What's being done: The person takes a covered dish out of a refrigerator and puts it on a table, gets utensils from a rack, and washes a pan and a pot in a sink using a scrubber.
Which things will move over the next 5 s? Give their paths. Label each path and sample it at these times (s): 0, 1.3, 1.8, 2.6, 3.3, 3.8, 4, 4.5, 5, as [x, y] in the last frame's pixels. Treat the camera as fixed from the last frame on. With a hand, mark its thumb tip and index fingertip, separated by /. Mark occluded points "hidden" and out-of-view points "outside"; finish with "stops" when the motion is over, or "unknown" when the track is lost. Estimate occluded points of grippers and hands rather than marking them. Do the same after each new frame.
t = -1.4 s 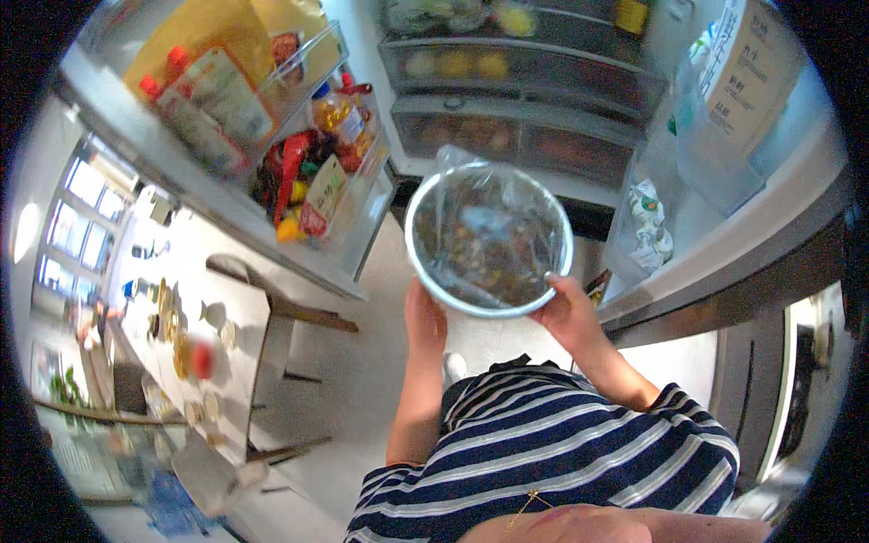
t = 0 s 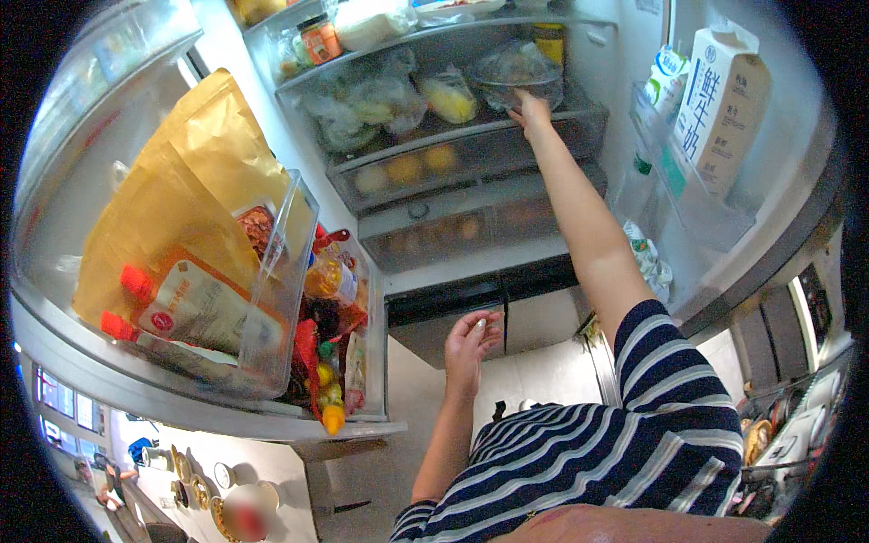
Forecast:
refrigerator door with display panel: [190, 271] [218, 303] [245, 302] [412, 174] [468, 176] stops
plain dark refrigerator door with panda magnet: [720, 183] [720, 183] [711, 286] [719, 260] [607, 191] [602, 164] stops
left hand: [480, 321]/[487, 315] [344, 445]/[351, 425] [341, 436]/[341, 424] [515, 315]/[490, 309] [523, 332]/[525, 334] [609, 322]/[598, 324] [665, 330]/[661, 334] [732, 291]/[732, 294] [746, 230]/[747, 232]
right hand: [513, 86]/[517, 91] [634, 379]/[634, 376] [630, 367]/[637, 358] [641, 361]/[630, 363] [536, 331]/[541, 320] [648, 333]/[639, 331] [696, 350]/[689, 345] [740, 319]/[734, 314] [760, 268]/[756, 266]

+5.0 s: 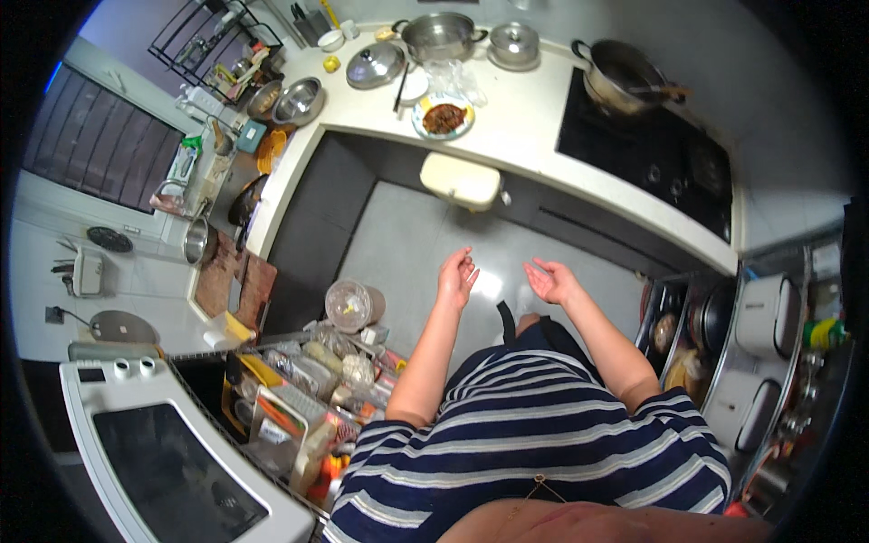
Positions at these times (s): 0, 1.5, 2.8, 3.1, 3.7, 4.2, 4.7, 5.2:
patterned plate of dark braised food: [443, 118] [511, 143] outside outside outside outside outside outside
left hand: [463, 250]/[468, 246] [475, 141]/[480, 134] outside outside outside outside outside outside
right hand: [538, 261]/[530, 258] [527, 186]/[527, 188] outside outside outside outside outside outside

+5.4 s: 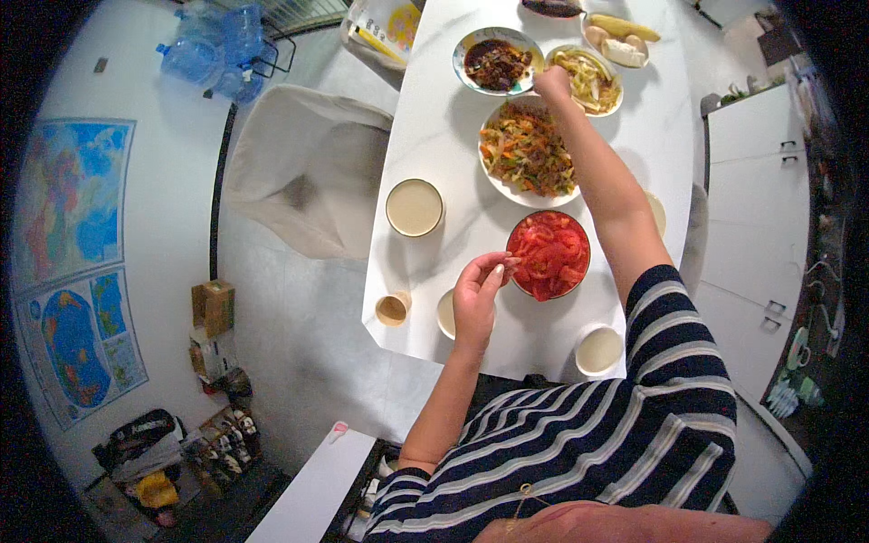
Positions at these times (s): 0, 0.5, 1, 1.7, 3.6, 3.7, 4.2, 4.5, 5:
left hand: [498, 268]/[505, 255] [483, 282]/[488, 269] [471, 332]/[479, 315] [368, 534]/[366, 526] outside outside outside outside outside
right hand: [534, 73]/[541, 77] [526, 76]/[533, 80] [529, 59]/[527, 63] [359, 519]/[355, 513] outside outside outside unknown

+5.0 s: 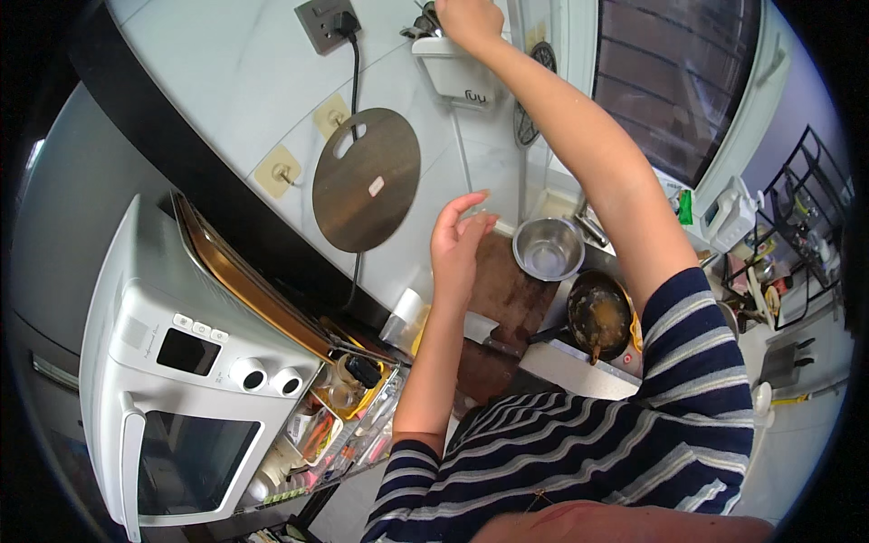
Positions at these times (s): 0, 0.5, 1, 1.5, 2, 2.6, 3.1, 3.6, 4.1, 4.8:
bunch of dark wooden chopsticks: [475, 22] [487, 28] [436, 202] [403, 225] [405, 242] [380, 334] [291, 541] outside [190, 525] [150, 431]
bunch of metal spoons: hidden hidden hidden hidden hidden hidden outside outside [189, 522] [151, 428]
left hand: [483, 215]/[483, 197] [483, 210]/[459, 179] [474, 213]/[474, 202] [449, 239]/[446, 228] [452, 251]/[449, 242] [432, 342]/[430, 330] outside/[318, 525] outside [200, 520]/[205, 520] [159, 433]/[162, 432]
right hand: outside outside [402, 41]/[406, 22] [444, 4]/[440, 0] outside outside [283, 538]/[269, 533] outside [191, 508]/[187, 500] [159, 428]/[163, 433]

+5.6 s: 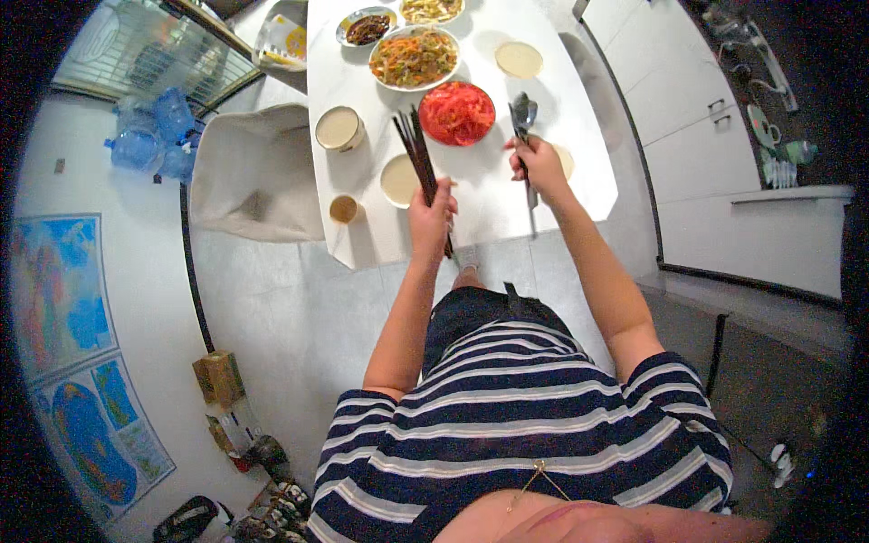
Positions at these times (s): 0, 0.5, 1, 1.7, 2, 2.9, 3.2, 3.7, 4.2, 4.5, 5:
bunch of dark wooden chopsticks: [424, 174] [381, 81] [412, 89] [416, 86] [443, 94] hidden hidden hidden hidden hidden hidden
bunch of metal spoons: [524, 149] [473, 66] [459, 66] [467, 62] [508, 85] hidden hidden hidden hidden hidden hidden
left hand: [446, 177]/[452, 184] [401, 99]/[395, 108] [415, 115]/[406, 114] [408, 108]/[397, 96] [526, 138]/[526, 123] [611, 481]/[612, 481] [603, 511]/[602, 512] [626, 524]/[629, 523] [671, 511]/[675, 508] [693, 496]/[696, 492] [721, 470]/[724, 467]
right hand: [515, 137]/[508, 148] [473, 73]/[476, 77] [464, 79]/[466, 73] [475, 86]/[477, 74] [545, 199]/[542, 186] [593, 490]/[597, 488] [587, 522]/[589, 520] [623, 533]/[625, 530] [667, 517]/[668, 514] [692, 499]/[693, 496] [717, 466]/[715, 463]

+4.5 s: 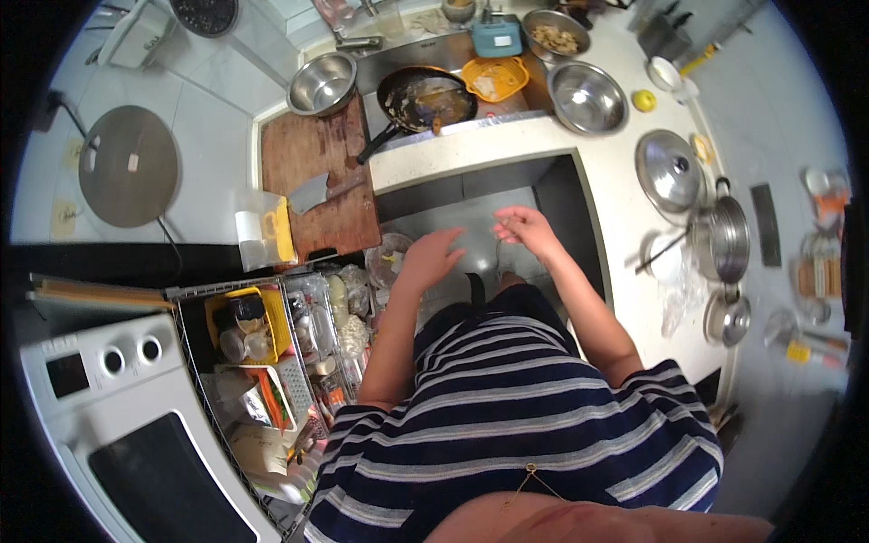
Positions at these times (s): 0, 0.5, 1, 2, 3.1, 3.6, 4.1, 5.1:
black frying pan: [425, 99] [425, 99] [421, 103] [428, 103] [407, 89] [410, 91] [417, 98] [418, 95]
spatula with wooden handle: [437, 114] [438, 104] [428, 78] [500, 88] [488, 98] [487, 104] [481, 116] [481, 116]
left hand: [463, 253]/[459, 232] [408, 139]/[405, 130] [391, 159]/[387, 150] [399, 154]/[389, 156] [400, 161]/[391, 155] [401, 162]/[394, 154] [424, 153]/[419, 156] [424, 138]/[427, 145]
right hand: [502, 219]/[495, 216] [445, 121]/[437, 132] [450, 101]/[455, 99] [510, 109]/[510, 117] [494, 127]/[501, 119] [493, 124]/[498, 123] [493, 66]/[496, 65] [498, 38]/[503, 26]

